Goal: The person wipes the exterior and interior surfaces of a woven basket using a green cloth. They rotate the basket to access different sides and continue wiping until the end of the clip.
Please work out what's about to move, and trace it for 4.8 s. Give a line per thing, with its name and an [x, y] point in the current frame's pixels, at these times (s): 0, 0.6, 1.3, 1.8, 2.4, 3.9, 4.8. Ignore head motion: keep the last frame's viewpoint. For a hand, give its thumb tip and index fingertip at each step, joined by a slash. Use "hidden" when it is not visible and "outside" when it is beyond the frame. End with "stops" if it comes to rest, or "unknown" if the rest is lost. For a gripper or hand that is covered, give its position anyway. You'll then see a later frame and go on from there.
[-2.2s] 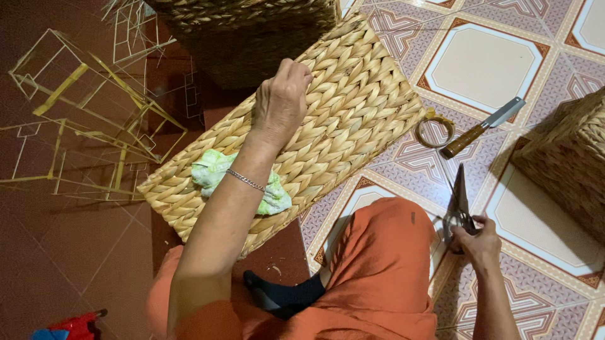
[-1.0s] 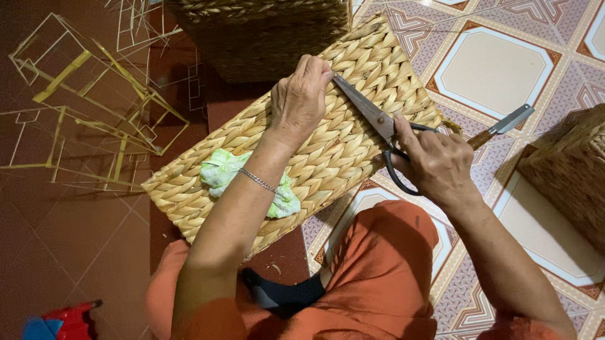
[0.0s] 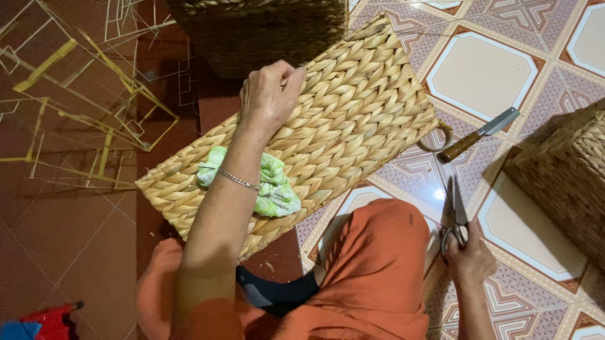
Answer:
woven rectangular basket: [291, 137] [294, 136] [309, 142] [296, 154] [301, 144] [296, 155] [285, 136]
black-handled scissors: [457, 217] [453, 236] stops
green and white cloth: [260, 183] [260, 183] [228, 183] [439, 67] [173, 265] [450, 109] [305, 185]
left hand: [300, 70]/[293, 78] [304, 68]/[296, 80] [191, 144]/[186, 141] [184, 151]/[183, 167] [174, 145]/[175, 163] [143, 151]/[136, 149] [159, 171]/[129, 148]
right hand: [451, 236]/[468, 221] [315, 231]/[324, 208] [248, 205]/[261, 192] [433, 96]/[453, 77] [247, 255]/[228, 246] [454, 125]/[468, 106] [331, 177]/[322, 168]

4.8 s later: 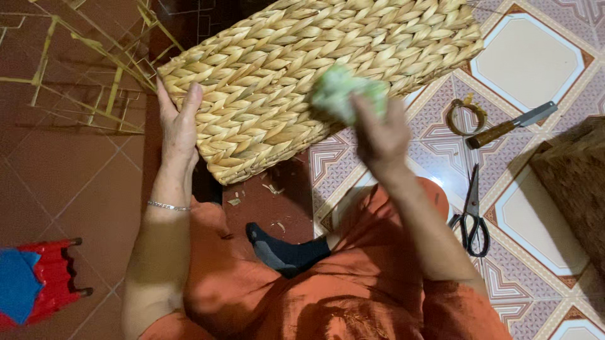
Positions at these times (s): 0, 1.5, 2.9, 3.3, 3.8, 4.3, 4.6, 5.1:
woven rectangular basket: [317, 76] [324, 98] [333, 84] [323, 96] [319, 87] [320, 81] [322, 86] [314, 90]
green and white cloth: [346, 94] [400, 48] [231, 145] [427, 67] [437, 84] [419, 95] [496, 75] [443, 93]
left hand: [196, 87]/[166, 66] [196, 130]/[178, 107] [199, 129]/[186, 107] [198, 126]/[184, 105] [187, 119]/[176, 99] [179, 106]/[172, 87] [185, 139]/[197, 115] [207, 168]/[210, 153]
right hand: [361, 113]/[357, 96] [387, 82]/[391, 58] [248, 180]/[232, 157] [423, 90]/[430, 74] [423, 116]/[433, 94] [419, 118]/[428, 105] [499, 75]/[514, 62] [458, 67]/[461, 52]

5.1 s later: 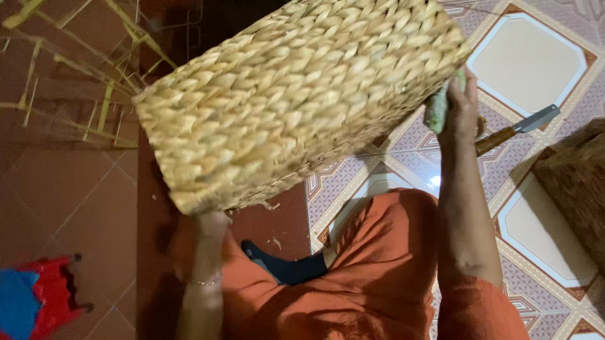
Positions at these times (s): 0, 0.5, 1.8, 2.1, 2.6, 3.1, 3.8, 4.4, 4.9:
woven rectangular basket: [302, 104] [316, 107] [313, 110] [310, 117] [312, 125] [303, 121] stops
green and white cloth: [441, 104] [462, 71] [431, 100] [316, 156] [333, 178] [352, 160] [441, 123] [263, 210] [414, 119]
left hand: [194, 186]/[198, 169] [194, 185]/[205, 178] [192, 151]/[186, 133] [179, 152]/[176, 133] [177, 144]/[176, 124] [174, 142]/[167, 130] [173, 145]/[169, 130] [170, 155]/[166, 146] [181, 153]/[180, 135]
right hand: [456, 77]/[460, 60] [465, 61]/[472, 48] [416, 117]/[430, 99] [316, 188]/[310, 168] [344, 196]/[336, 184] [350, 182]/[351, 166] [428, 143]/[441, 134] [275, 223]/[273, 216] [416, 142]/[422, 129]

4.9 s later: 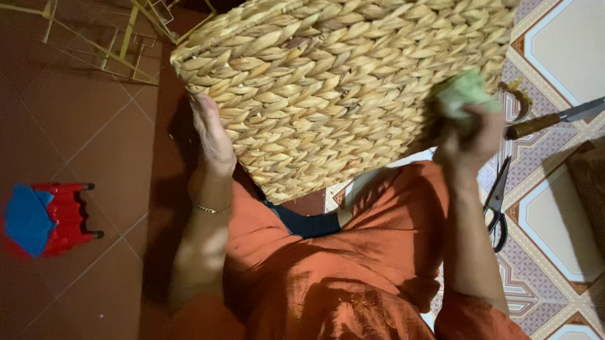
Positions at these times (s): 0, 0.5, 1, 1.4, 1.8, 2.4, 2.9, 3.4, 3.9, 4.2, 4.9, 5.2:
woven rectangular basket: [340, 85] [355, 79] [352, 72] [352, 65] [360, 62] [329, 71] [337, 75] [351, 76] [355, 68] [359, 71] [351, 71] [353, 72]
green and white cloth: [464, 96] [321, 102] [345, 143] [470, 59] [247, 115] [452, 96] [373, 40] [330, 39] [423, 32] [289, 141] [431, 91] [313, 154]
left hand: [200, 99]/[198, 78] [210, 116]/[207, 96] [219, 97]/[206, 58] [213, 84]/[215, 71] [206, 82]/[214, 70] [171, 95]/[206, 74] [164, 100]/[212, 78] [185, 91]/[207, 73] [183, 83]/[199, 72] [184, 78]/[201, 67] [199, 68]/[192, 51] [183, 53]/[187, 41]
right hand: [459, 123]/[471, 109] [323, 140]/[318, 109] [351, 160]/[346, 145] [455, 83]/[483, 54] [261, 146]/[243, 116] [448, 120]/[460, 97] [356, 78]/[374, 42] [342, 67]/[335, 43] [411, 63]/[431, 36] [297, 157]/[291, 141] [420, 114]/[440, 94] [316, 174]/[314, 159]

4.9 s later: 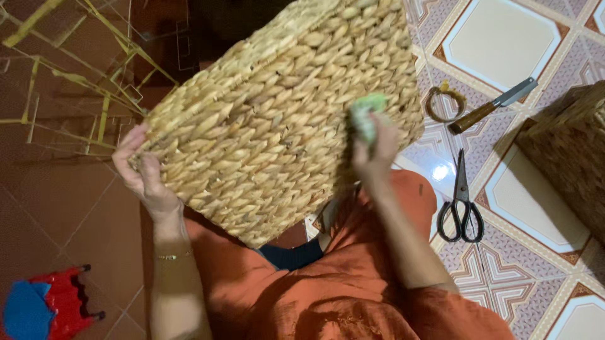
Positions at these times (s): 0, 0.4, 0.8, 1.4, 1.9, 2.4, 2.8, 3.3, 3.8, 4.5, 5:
woven rectangular basket: [288, 118] [292, 118] [282, 123] [290, 131] [290, 129] [278, 132] [274, 132] [282, 130] [284, 137] [293, 135] [305, 132]
green and white cloth: [367, 115] [278, 197] [415, 115] [293, 211] [398, 151] [295, 207] [377, 146] [251, 234] [411, 125] [276, 222] [402, 133]
left hand: [148, 155]/[141, 140] [132, 146]/[136, 132] [121, 144]/[135, 129] [115, 150]/[133, 125] [125, 158]/[143, 125] [147, 165]/[155, 134] [144, 160]/[154, 130] [144, 154]/[153, 130] [147, 154]/[139, 128] [154, 150]/[157, 134] [161, 149]/[146, 131]
right hand: [365, 136]/[375, 116] [287, 214]/[279, 202] [409, 133]/[420, 113] [312, 220]/[298, 207] [387, 162]/[401, 146] [308, 224]/[297, 204] [373, 159]/[384, 141] [265, 244]/[248, 237] [409, 141]/[419, 119] [295, 235]/[277, 222] [392, 147]/[411, 126]

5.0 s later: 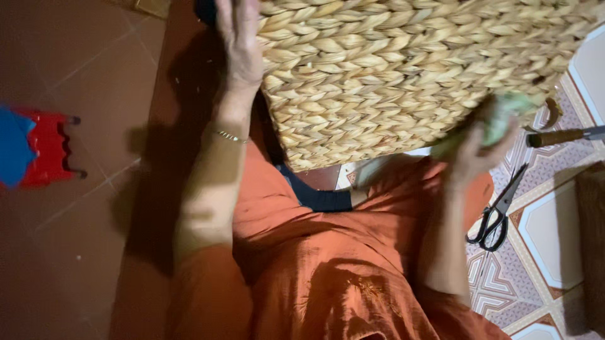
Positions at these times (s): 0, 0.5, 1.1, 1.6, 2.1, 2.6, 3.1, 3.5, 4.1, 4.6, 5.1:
woven rectangular basket: [411, 66] [402, 61] [402, 54] [417, 50] [411, 51] [425, 40] [420, 39] [413, 34] [426, 38] [421, 47] [408, 41]
green and white cloth: [501, 116] [309, 163] [549, 61] [307, 146] [567, 55] [301, 98] [424, 102] outside [283, 90] [328, 151] [311, 136]
left hand: [247, 6]/outside [233, 4]/outside outside [250, 10]/outside [247, 26]/outside [241, 13]/outside [243, 16]/outside [240, 35]/[254, 6] [241, 28]/[259, 5] [235, 13]/outside [219, 11]/outside
right hand: [479, 127]/[516, 113] [321, 175]/[314, 162] [523, 83]/[562, 62] [318, 165]/[307, 152] [541, 82]/[588, 49] [296, 124]/[297, 102] [434, 120]/[436, 101] [557, 21]/outside [281, 123]/[272, 98] [342, 169]/[323, 160] [310, 164]/[305, 144]

